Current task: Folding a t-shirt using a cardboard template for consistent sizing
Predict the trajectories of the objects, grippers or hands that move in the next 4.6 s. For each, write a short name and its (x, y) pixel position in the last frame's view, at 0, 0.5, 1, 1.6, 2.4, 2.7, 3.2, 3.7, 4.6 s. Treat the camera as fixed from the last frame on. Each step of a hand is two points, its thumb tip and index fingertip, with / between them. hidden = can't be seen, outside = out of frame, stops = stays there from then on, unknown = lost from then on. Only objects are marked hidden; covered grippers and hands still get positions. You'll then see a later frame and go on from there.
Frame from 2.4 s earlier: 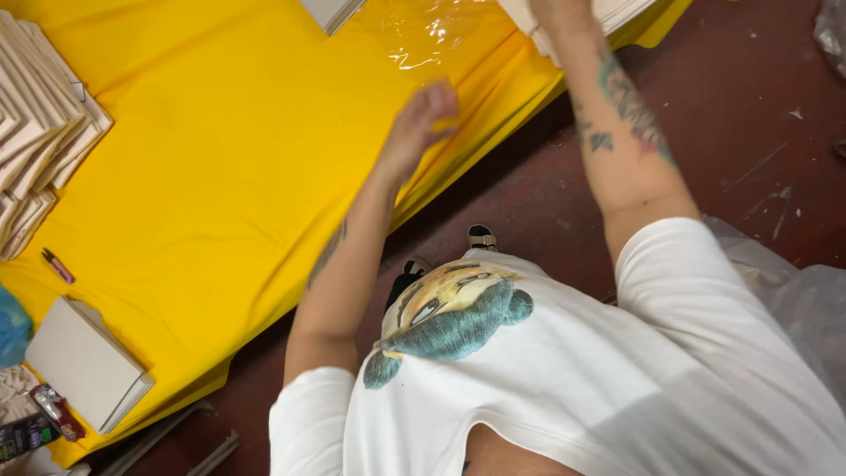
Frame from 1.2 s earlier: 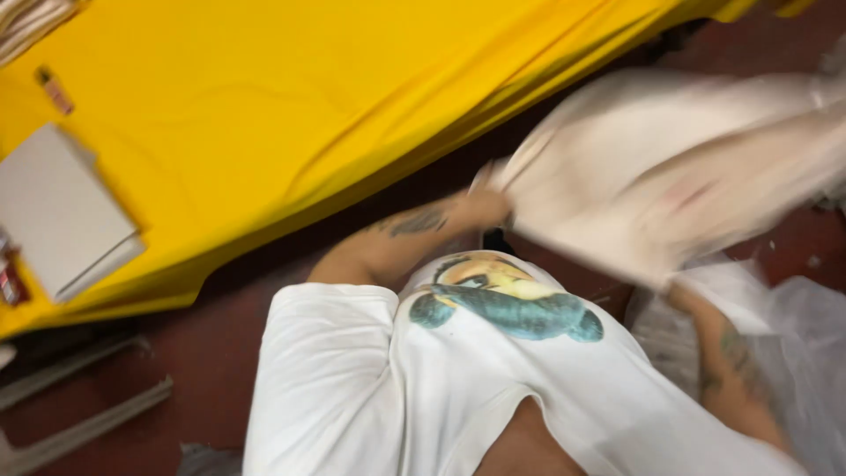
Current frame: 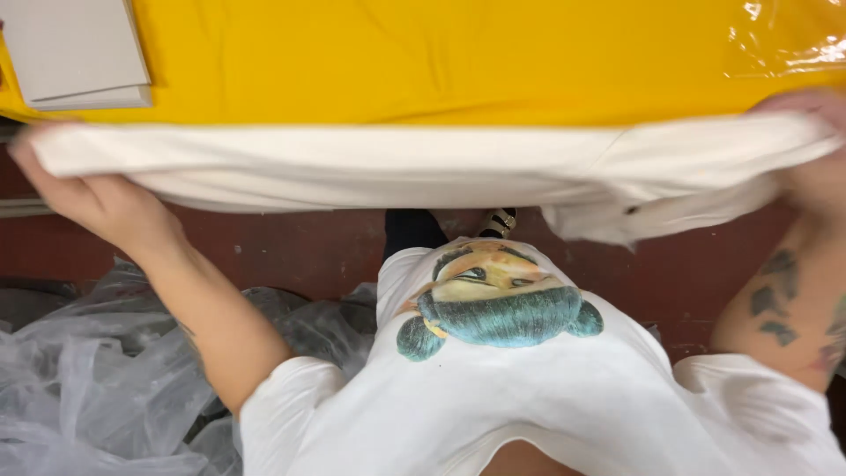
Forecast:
cream t-shirt: (423, 165) (434, 13) (407, 8) (405, 50) (375, 45) (375, 45) (404, 9) (406, 12) (415, 17)
left hand: (69, 138)/(73, 126) outside outside (219, 137)/(209, 139) outside outside (232, 55)/(203, 52) (230, 102)/(204, 90) (200, 153)/(191, 155)

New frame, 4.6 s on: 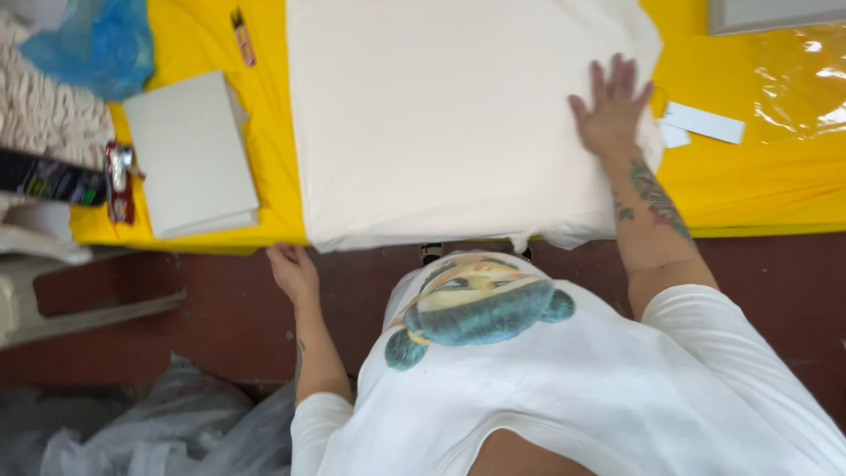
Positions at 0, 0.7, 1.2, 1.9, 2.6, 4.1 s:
cream t-shirt: (469, 112) (480, 130) (482, 139) (468, 96) (480, 69) (481, 44)
grey cardboard template sheet: (189, 152) (208, 179) (204, 48) (553, 123) (561, 100) (568, 80)
left hand: (294, 245)/(287, 248) (254, 157)/(239, 156) (243, 116)/(229, 88) (576, 70)/(578, 29) (622, 31)/(625, 27) (622, 28)/(624, 17)
right hand: (573, 96)/(596, 62) (599, 161)/(620, 134) (607, 151)/(615, 133) (615, 153)/(620, 144) (653, 151)/(657, 154) (569, 110)/(600, 72)

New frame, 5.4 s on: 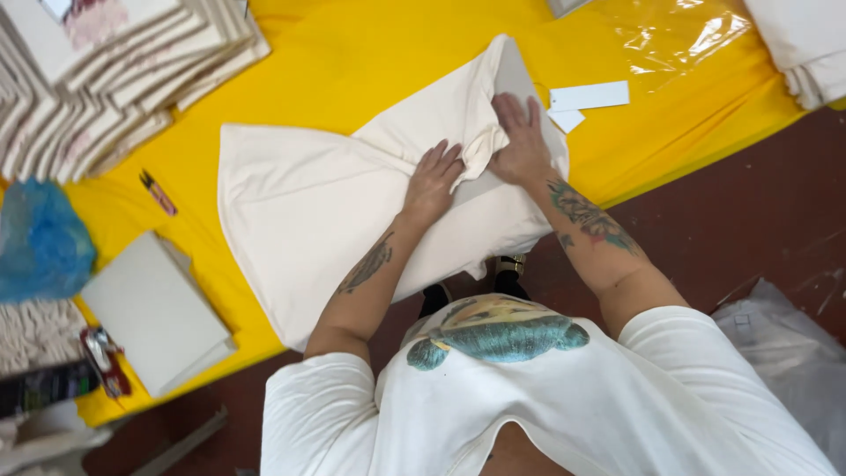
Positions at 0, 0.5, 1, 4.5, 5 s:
cream t-shirt: (383, 205) (389, 199) (394, 199) (412, 180) (404, 180)
grey cardboard template sheet: (496, 139) (471, 167) (462, 177) hidden (543, 107)
left hand: (456, 179)/(464, 164) (374, 123)/(382, 111) (254, 223)/(234, 205) (461, 124)/(471, 115) (515, 143)/(505, 109)
right hand: (482, 151)/(485, 107) (481, 145)/(500, 126) (482, 130)/(498, 118) (523, 122)/(512, 92) (539, 151)/(568, 129)

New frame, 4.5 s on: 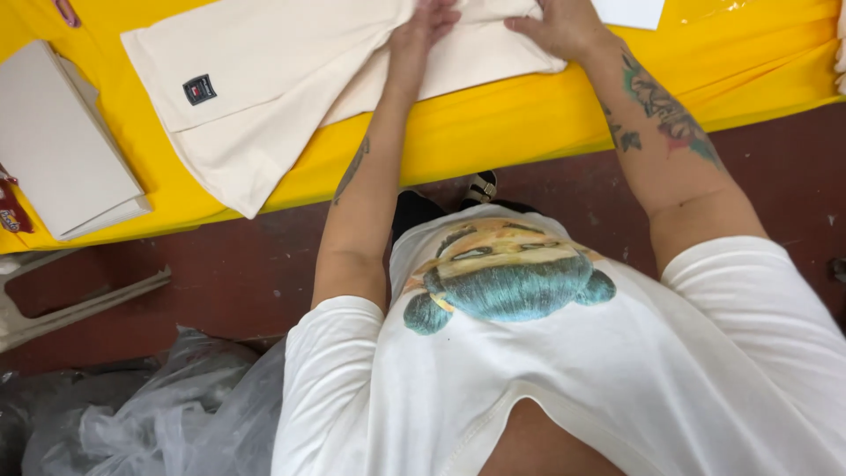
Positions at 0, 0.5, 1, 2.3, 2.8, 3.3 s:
cream t-shirt: (350, 66) (337, 63) (340, 80) (363, 51) (344, 34) (337, 53)
grey cardboard template sheet: hidden (532, 13) hidden hidden hidden outside
left hand: (427, 7)/(447, 0) (488, 53)/(487, 3) (440, 66)/(437, 25) outside (441, 60)/(447, 31) (401, 12)/outside
right hand: (505, 29)/outside (512, 71)/(553, 53) unknown

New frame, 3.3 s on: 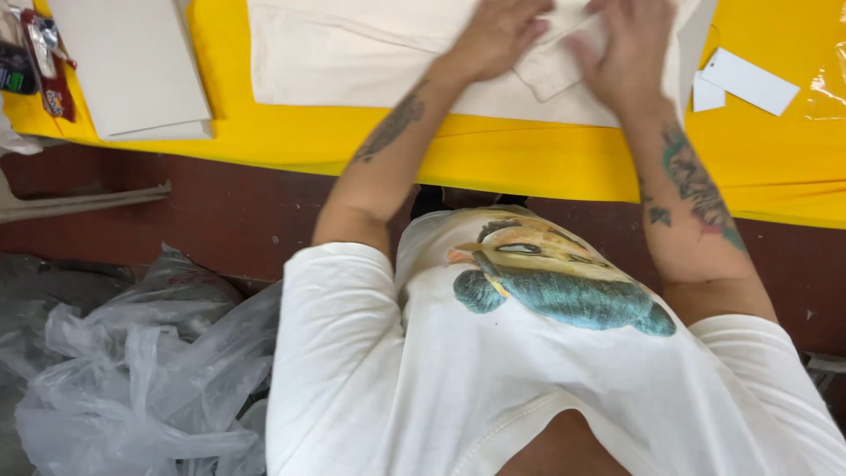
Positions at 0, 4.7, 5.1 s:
cream t-shirt: (463, 46) (689, 21) (480, 61)
left hand: (536, 25)/(540, 10) (600, 6)/outside (348, 60)/(364, 26)
right hand: (536, 51)/(566, 23) (756, 57)/(729, 47) (662, 76)/(658, 77)

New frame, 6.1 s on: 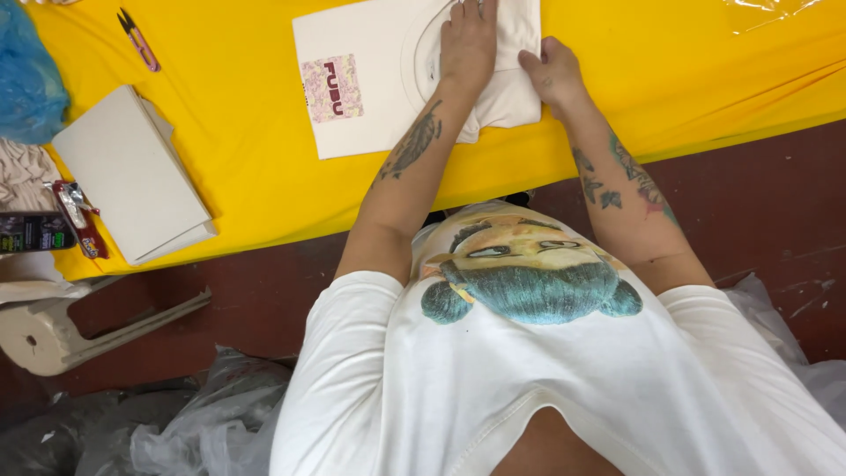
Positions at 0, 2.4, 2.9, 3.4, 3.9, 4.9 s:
cream t-shirt: (416, 73) (374, 68) (372, 92) stops
right hand: (524, 48)/(540, 60) (417, 105)/(394, 59) (437, 115)/(413, 96) (464, 124)/(465, 115) (464, 121)/(467, 122) (463, 126)/(462, 127)

